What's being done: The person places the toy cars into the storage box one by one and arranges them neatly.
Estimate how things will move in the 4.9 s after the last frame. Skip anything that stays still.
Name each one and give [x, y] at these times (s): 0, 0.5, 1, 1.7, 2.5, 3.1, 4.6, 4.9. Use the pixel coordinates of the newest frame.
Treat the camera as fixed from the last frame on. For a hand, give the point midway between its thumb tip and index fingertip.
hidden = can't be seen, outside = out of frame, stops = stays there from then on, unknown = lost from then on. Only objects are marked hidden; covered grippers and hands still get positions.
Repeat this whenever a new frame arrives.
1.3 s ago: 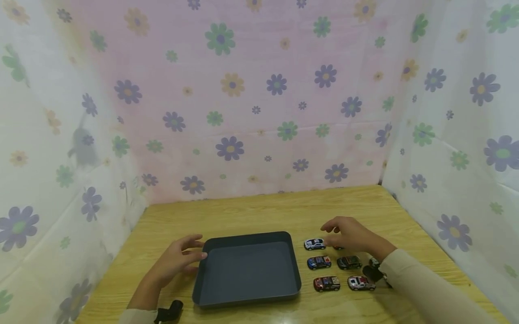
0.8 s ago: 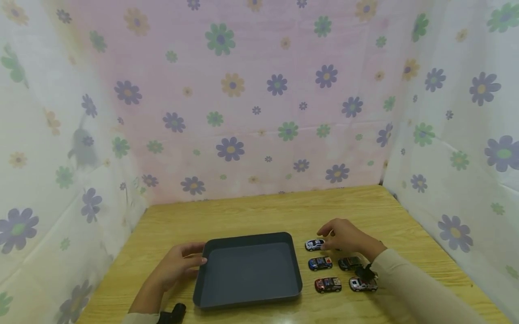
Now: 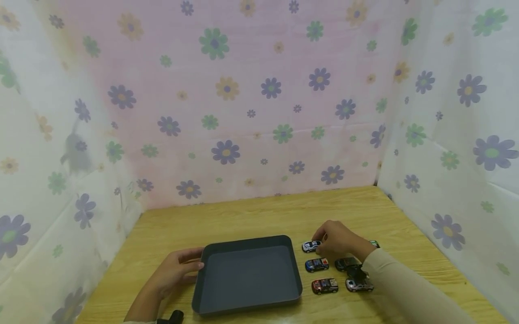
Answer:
white toy car: [312, 247] [308, 242] [303, 236] [286, 237] [270, 242] [262, 246] [241, 258] [237, 258]
right hand: [308, 247] [305, 243] [300, 239] [283, 239] [266, 245] [258, 249] [238, 260] [234, 261]

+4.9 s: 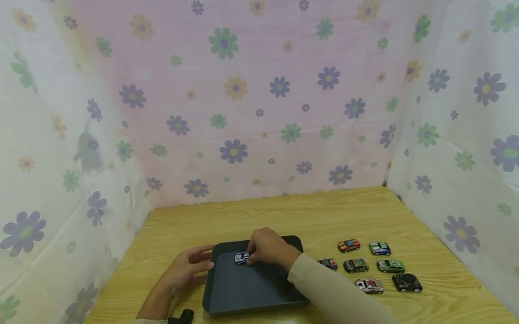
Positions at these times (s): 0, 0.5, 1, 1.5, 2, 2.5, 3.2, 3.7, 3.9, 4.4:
white toy car: [245, 257] [237, 259] stops
right hand: [242, 260] [235, 261] [232, 261] [234, 260] [241, 250] [268, 243] [304, 250] [319, 258] [320, 261] [320, 265]

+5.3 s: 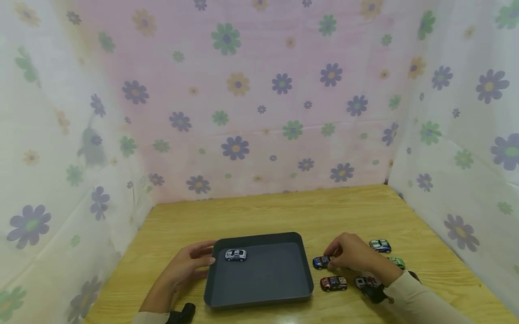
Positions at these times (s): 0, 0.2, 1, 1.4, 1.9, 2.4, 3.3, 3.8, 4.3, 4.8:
blue toy car with orange rear: [324, 262] [324, 261] [316, 251] [314, 250] [304, 250] [288, 251] [265, 254] [255, 258] [245, 263] [239, 267]
right hand: [320, 262] [319, 261] [313, 253] [311, 251] [300, 250] [285, 251] [262, 254] [252, 258] [242, 263] [236, 266]

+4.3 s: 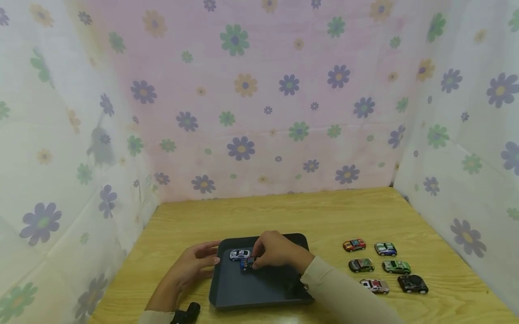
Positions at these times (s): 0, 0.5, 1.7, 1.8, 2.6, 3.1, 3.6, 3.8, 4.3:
blue toy car with orange rear: [251, 263] [244, 267] [237, 269] stops
right hand: [247, 263] [241, 266] [235, 271] [235, 270] [234, 270] [237, 265] [254, 256] [261, 254] [282, 246]

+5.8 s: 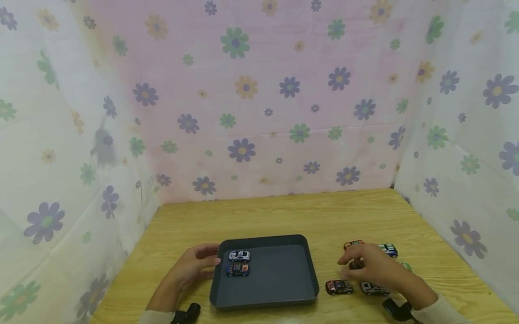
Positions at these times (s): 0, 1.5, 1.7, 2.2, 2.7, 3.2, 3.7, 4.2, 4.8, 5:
red and black toy car: [339, 287] [339, 286] [338, 286] [335, 284] [334, 278] [332, 270] [319, 263] [296, 262] [274, 262] [269, 263]
right hand: [333, 269] [336, 287] [335, 287] [331, 284] [330, 278] [328, 271] [317, 264] [294, 263] [272, 261] [267, 262]

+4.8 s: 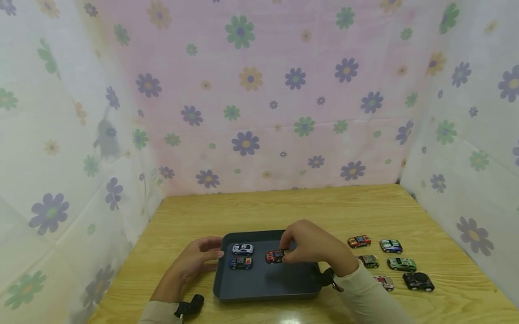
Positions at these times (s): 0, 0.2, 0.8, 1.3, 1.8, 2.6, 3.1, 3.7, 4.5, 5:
red and black toy car: [278, 257] [273, 257] [254, 263] [246, 269] [243, 277] [240, 281] stops
right hand: [276, 256] [270, 257] [252, 264] [243, 271] [240, 278] [239, 281] [238, 282] [238, 281] [256, 262] [285, 244]

